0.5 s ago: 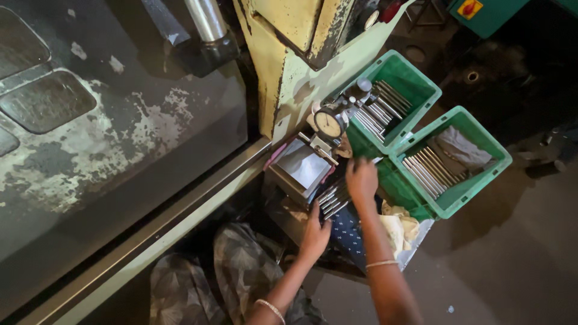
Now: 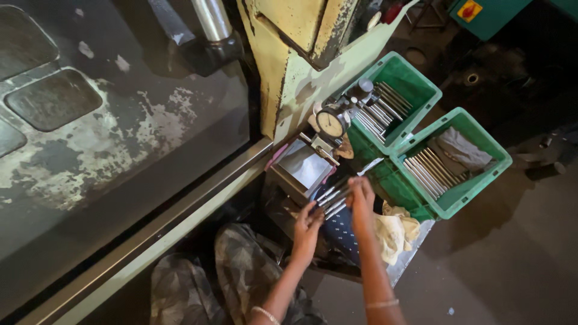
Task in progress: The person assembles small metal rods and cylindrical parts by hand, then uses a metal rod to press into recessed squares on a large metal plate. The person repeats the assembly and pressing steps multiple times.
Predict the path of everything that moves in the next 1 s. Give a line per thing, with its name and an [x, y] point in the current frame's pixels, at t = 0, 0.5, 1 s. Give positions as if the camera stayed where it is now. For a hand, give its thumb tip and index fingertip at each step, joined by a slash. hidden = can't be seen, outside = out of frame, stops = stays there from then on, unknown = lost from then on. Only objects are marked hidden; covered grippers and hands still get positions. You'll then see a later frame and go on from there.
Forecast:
small metal rod: [335, 201] [335, 205] [307, 221]
left hand: [322, 213]/[316, 199] [317, 221]/[310, 200] [301, 225]/[303, 224]
right hand: [351, 180]/[348, 183] [340, 190]/[331, 202] [320, 197]/[317, 216]

